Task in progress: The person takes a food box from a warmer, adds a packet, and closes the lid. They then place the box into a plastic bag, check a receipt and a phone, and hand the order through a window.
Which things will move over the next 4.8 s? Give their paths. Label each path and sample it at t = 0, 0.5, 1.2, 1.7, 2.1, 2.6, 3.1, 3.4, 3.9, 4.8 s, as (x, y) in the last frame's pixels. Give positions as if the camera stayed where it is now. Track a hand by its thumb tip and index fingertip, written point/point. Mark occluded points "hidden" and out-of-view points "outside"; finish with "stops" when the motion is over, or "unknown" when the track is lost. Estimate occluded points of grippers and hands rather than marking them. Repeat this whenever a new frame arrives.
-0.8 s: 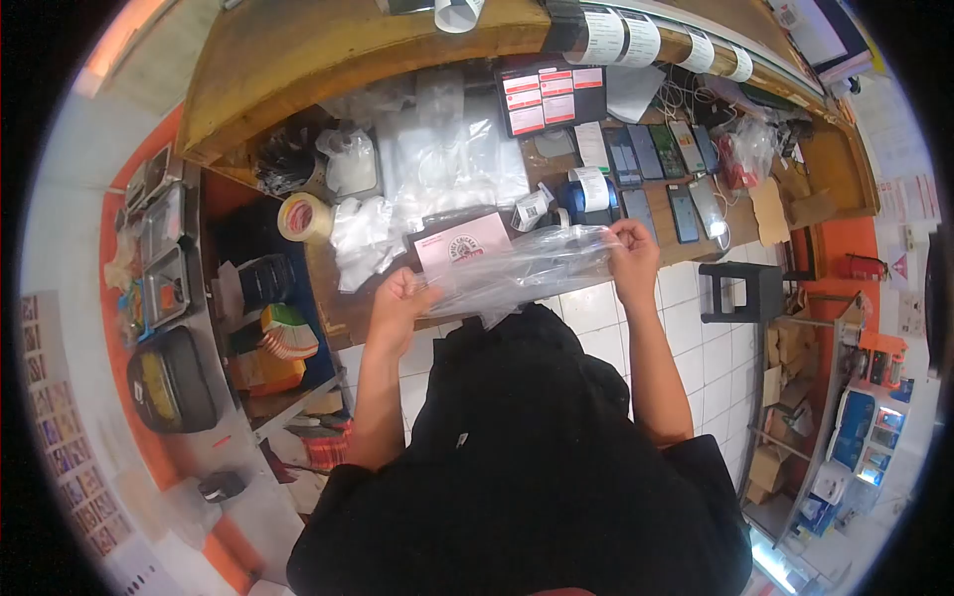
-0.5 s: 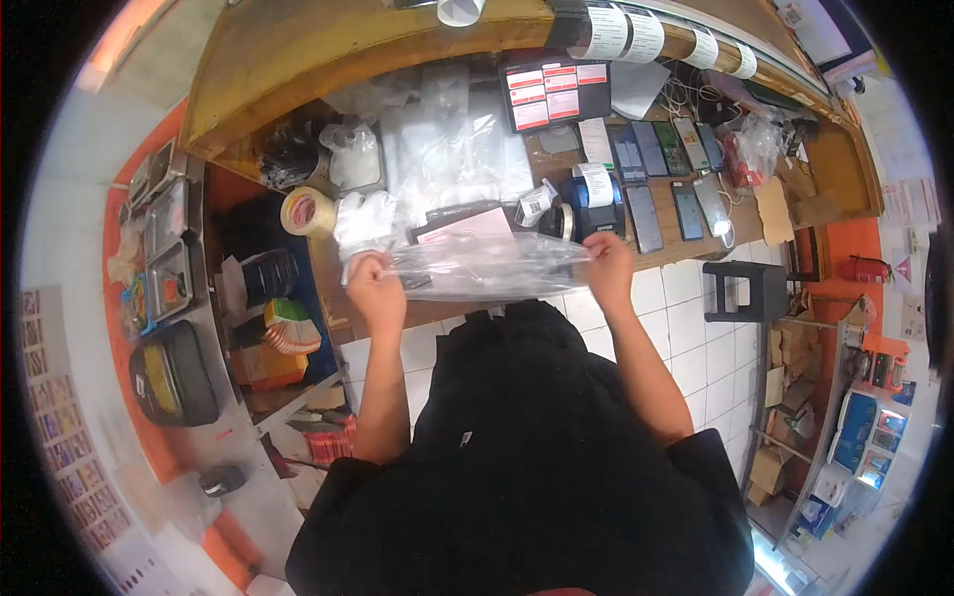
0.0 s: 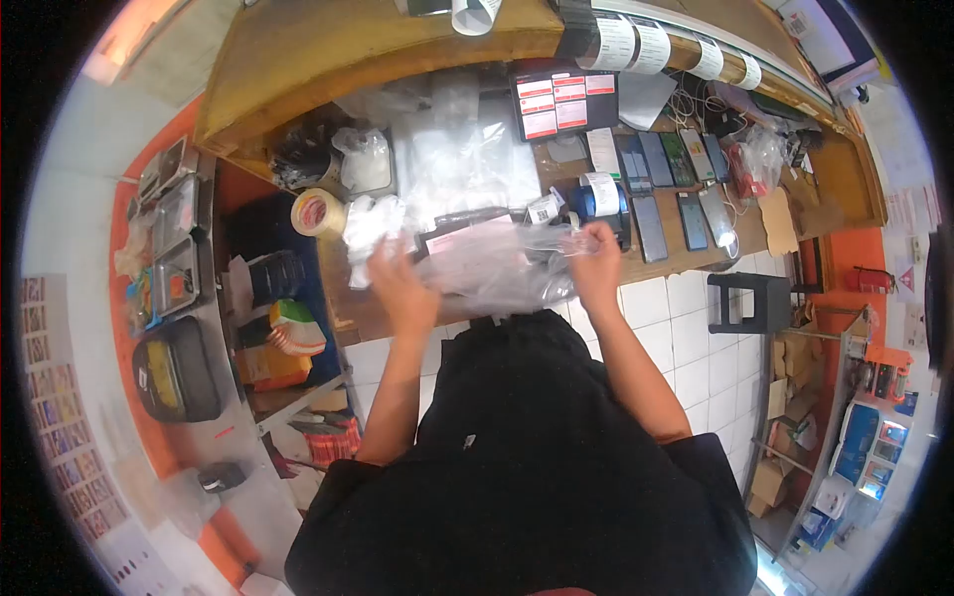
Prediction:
clear plastic bag: (495, 268) (463, 252) (486, 262) (472, 294) (412, 294) (404, 298) (422, 296) (456, 276) (454, 268) (447, 271)
pink and red food box: (475, 249) (475, 249) (475, 249) (475, 249) (475, 249) (455, 220) (429, 262) (441, 282) (459, 274) (467, 276)
left hand: (428, 268)/(410, 245) (412, 284)/(405, 267) (399, 317)/(402, 303) (379, 297)/(383, 287) (347, 316)/(343, 313) (350, 315)/(352, 316) (403, 277)/(415, 278) (394, 268)/(401, 273) (392, 269)/(390, 267) (414, 292)/(409, 300)
right hand: (563, 241)/(575, 240) (563, 242)/(572, 243) (586, 231)/(593, 245) (564, 278)/(549, 258) (500, 249)/(486, 221) (474, 251)/(466, 186) (436, 285)/(432, 219) (463, 297)/(432, 255) (470, 291)/(444, 254) (392, 188)/(395, 186)

